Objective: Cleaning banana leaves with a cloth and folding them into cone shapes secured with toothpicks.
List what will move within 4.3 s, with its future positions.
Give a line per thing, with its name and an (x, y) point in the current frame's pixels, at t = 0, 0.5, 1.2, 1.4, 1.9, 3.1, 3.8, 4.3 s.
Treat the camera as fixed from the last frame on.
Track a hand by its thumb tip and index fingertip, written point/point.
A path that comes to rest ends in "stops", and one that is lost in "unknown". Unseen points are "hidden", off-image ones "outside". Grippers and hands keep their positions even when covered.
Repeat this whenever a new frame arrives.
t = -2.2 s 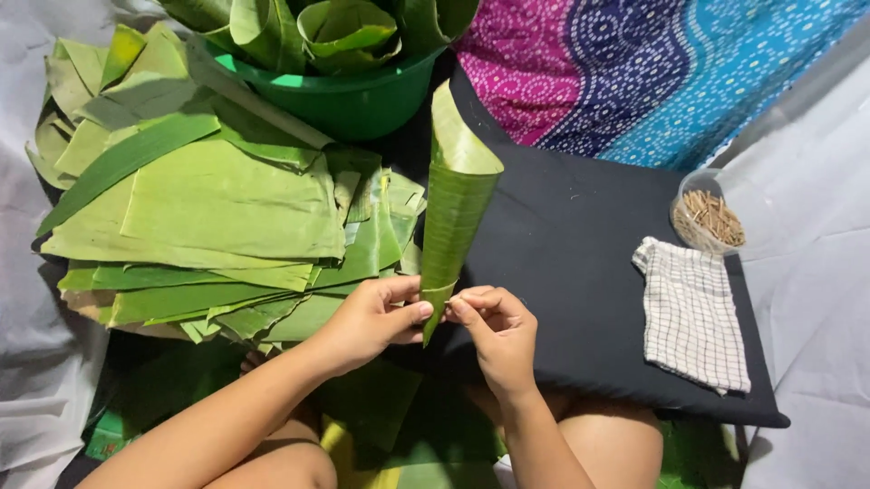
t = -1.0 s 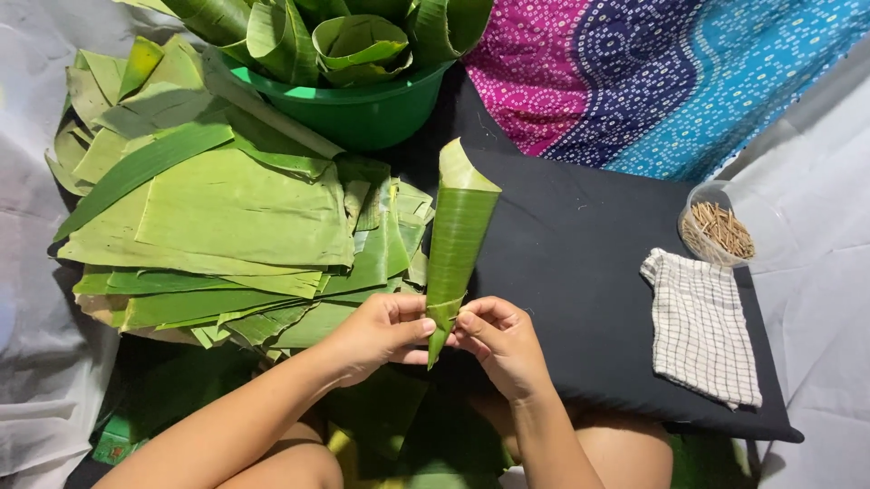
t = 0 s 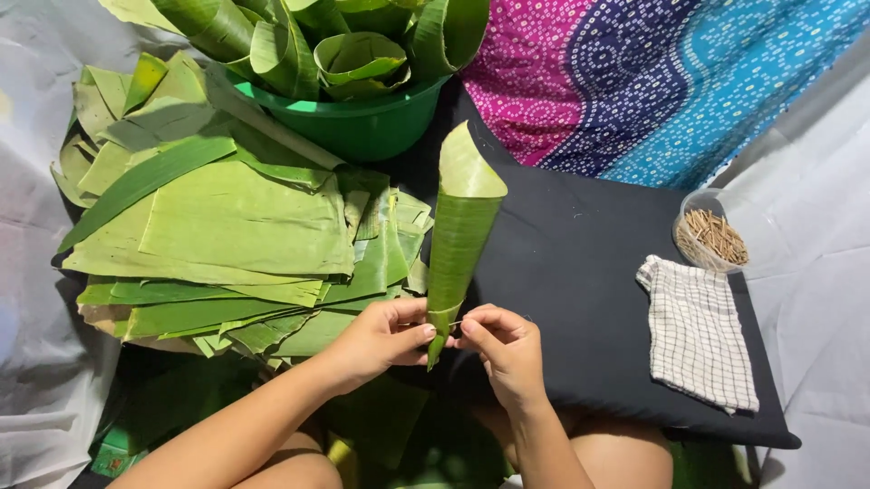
rolled banana leaf cone: (459, 234) (462, 246) (493, 282) (487, 295) (498, 353) (452, 310) outside outside
left hand: (431, 335)/(450, 314) (431, 336)/(452, 311) (412, 322)/(427, 308) (395, 286)/(403, 271) (384, 278)/(395, 273) (367, 256)/(360, 239) outside outside
right hand: (469, 327)/(465, 326) (479, 326)/(471, 313) (511, 309)/(544, 283) (525, 321)/(539, 325) (544, 351)/(502, 332) (479, 318)/(458, 276) outside outside

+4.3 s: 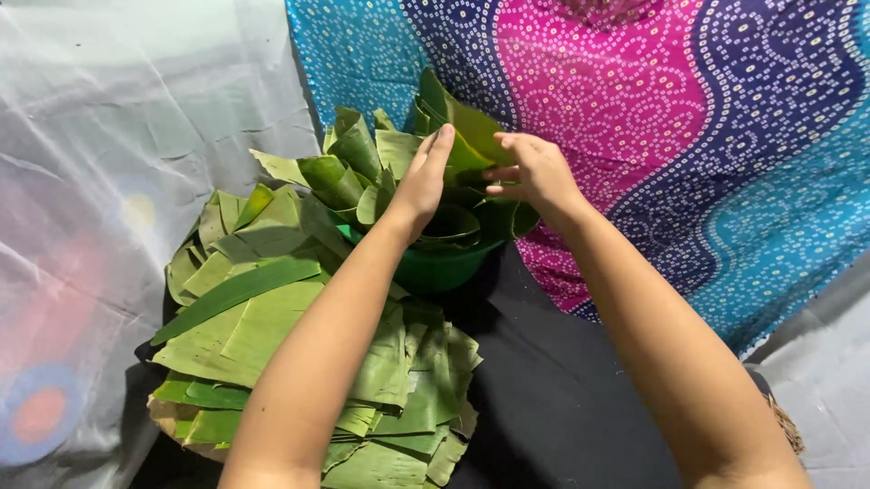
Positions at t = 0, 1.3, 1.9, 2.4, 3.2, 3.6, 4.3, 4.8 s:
glossy banana leaf piece: hidden (429, 384) (430, 389) (449, 396) (576, 452) (570, 456) (578, 450) (548, 450)
white checkered cloth: outside outside outside outside outside (729, 484) (506, 464) (594, 428)
left hand: (458, 123)/(450, 130) (402, 429)/(398, 391) (388, 435)/(409, 379) (400, 416)/(435, 399) (465, 480)/(486, 465) outside/(473, 460) outside/(468, 444) outside/(465, 447)
right hand: (504, 138)/(496, 135) (450, 387)/(453, 393) (458, 391)/(455, 400) (484, 419)/(488, 426) outside outside (515, 457)/(514, 433) (556, 422)/(581, 384)

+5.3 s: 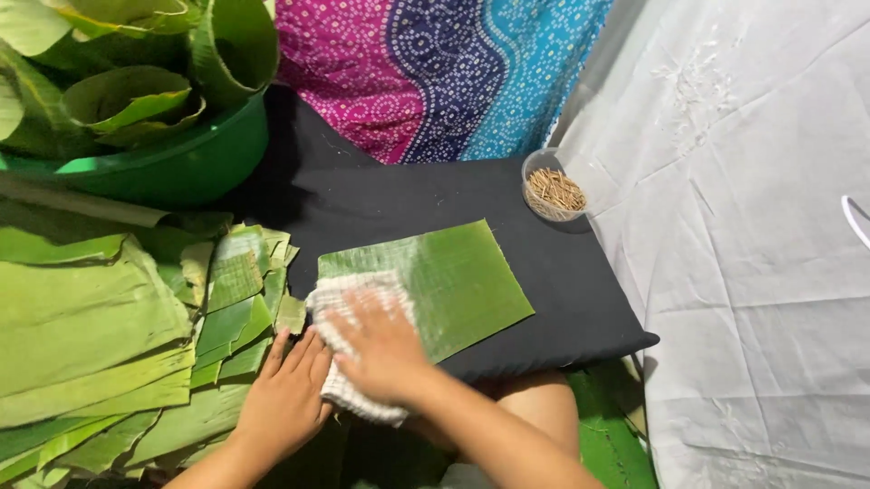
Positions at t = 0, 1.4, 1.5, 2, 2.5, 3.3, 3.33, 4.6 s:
glossy banana leaf piece: (424, 293) (436, 299) (433, 323) (432, 312) (424, 312) (412, 320) (411, 320) (425, 306)
white checkered cloth: (364, 342) (588, 336) (588, 336) (566, 269) (541, 257) (491, 262) (493, 263) (575, 290)
left hand: (331, 396)/(323, 343) (284, 265)/(318, 270) (295, 275)/(322, 258) (362, 377)/(333, 315) (362, 382)/(330, 318) (361, 385)/(327, 322) (361, 385)/(327, 321) (378, 401)/(391, 377)
right hand: (336, 354)/(331, 312) (545, 234)/(543, 242) (506, 229)/(512, 226) (534, 279)/(549, 262) (567, 244)/(555, 245) (464, 268)/(471, 236) (463, 268)/(472, 235) (529, 279)/(525, 263)

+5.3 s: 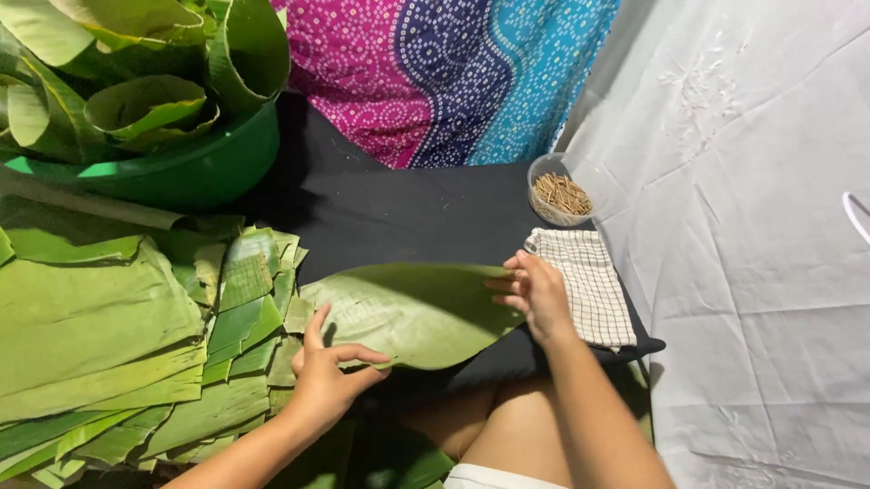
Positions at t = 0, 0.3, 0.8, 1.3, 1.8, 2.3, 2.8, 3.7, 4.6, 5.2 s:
glossy banana leaf piece: (415, 312) (410, 315) (408, 305) (426, 302) (413, 315) (420, 314) (436, 311) (433, 342) (449, 295) (440, 321)
left hand: (385, 378)/(387, 368) (388, 401)/(393, 398) (367, 366)/(383, 362) (432, 352)/(455, 347) (423, 352)/(389, 298) (352, 298)/(348, 272) (336, 259)/(331, 220) (388, 375)/(385, 384) (392, 356)/(413, 318) (390, 346)/(422, 369)
right hand: (523, 258)/(509, 266) (483, 296)/(497, 282) (463, 324)/(459, 313) (471, 343)/(469, 336) (462, 337)/(452, 324) (476, 310)/(479, 287) (481, 327)/(469, 320) (486, 360)/(455, 365) (446, 332)/(462, 265) (457, 358)/(456, 300)

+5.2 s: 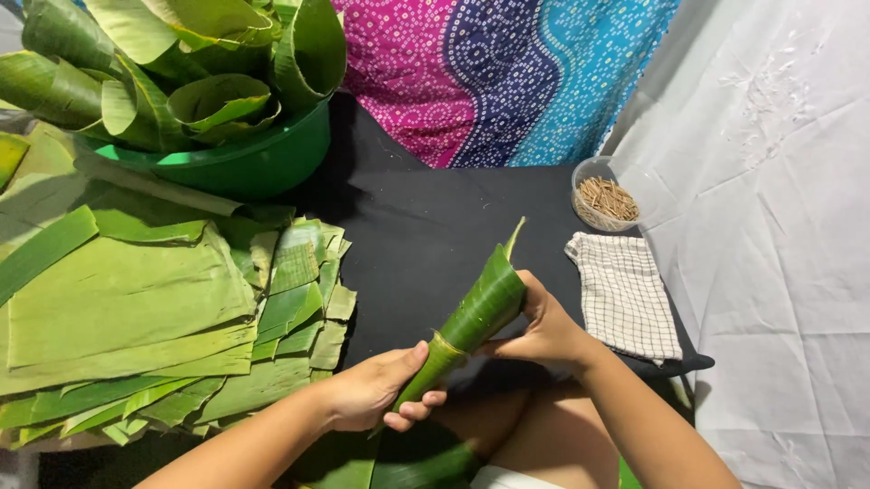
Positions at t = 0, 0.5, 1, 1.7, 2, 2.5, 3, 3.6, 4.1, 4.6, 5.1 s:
glossy banana leaf piece: (473, 319) (463, 279) (548, 154) (556, 163) (536, 180) (418, 246) (401, 268) (411, 271) (418, 270) stops
wooden toothpick: hidden hidden hidden (595, 188) (544, 229) (432, 292) (402, 321) (412, 327) (419, 328) stops
left hand: (424, 340)/(454, 365) (432, 337)/(449, 337) (539, 196)/(544, 188) (548, 197)/(556, 192) (516, 228)/(523, 212) (403, 305)/(430, 293) (382, 334)/(411, 317) (386, 336)/(419, 318) (390, 340)/(420, 317) (395, 349)/(421, 329) (394, 341)/(418, 322)
right hand: (488, 356)/(490, 298) (553, 293)/(559, 254) (601, 221)/(597, 212) (609, 185)/(606, 184) (560, 226)/(566, 217) (448, 300)/(455, 295) (411, 333)/(416, 328) (420, 336)/(422, 329) (427, 332)/(428, 334) stops

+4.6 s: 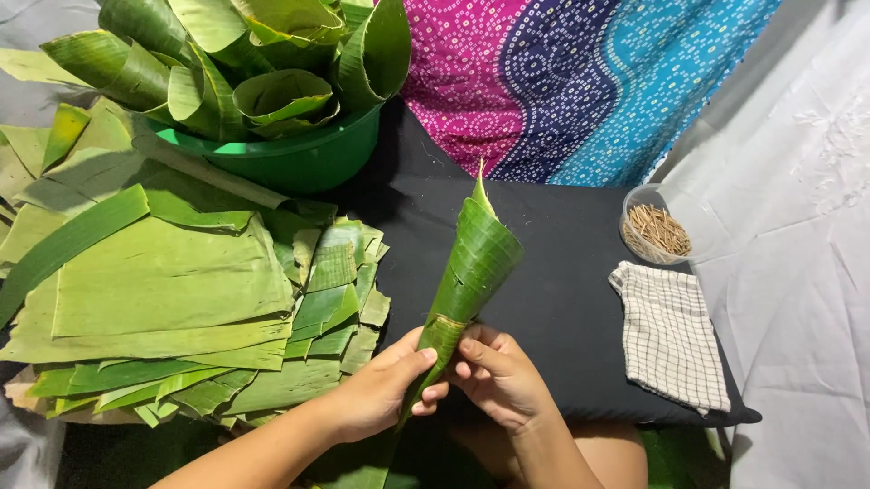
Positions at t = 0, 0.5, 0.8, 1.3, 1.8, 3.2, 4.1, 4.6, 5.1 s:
glossy banana leaf piece: (465, 283) (464, 276) (464, 276) (467, 285) (477, 296) (503, 299) (483, 319) (498, 296) (506, 309)
left hand: (432, 355)/(459, 337) (432, 347)/(457, 330) (435, 349)/(457, 333) (437, 357)/(455, 334) (424, 332)/(457, 346) (443, 371)/(436, 313) (402, 328)/(410, 300) (385, 309)/(392, 296) (374, 311)/(376, 298)
right hand: (465, 343)/(464, 345) (471, 339)/(467, 339) (460, 345)/(458, 346) (497, 325)/(498, 315) (472, 346)/(535, 260) (496, 322)/(545, 280) (525, 318)/(519, 299) (532, 327)/(538, 299) (601, 348)/(549, 315)

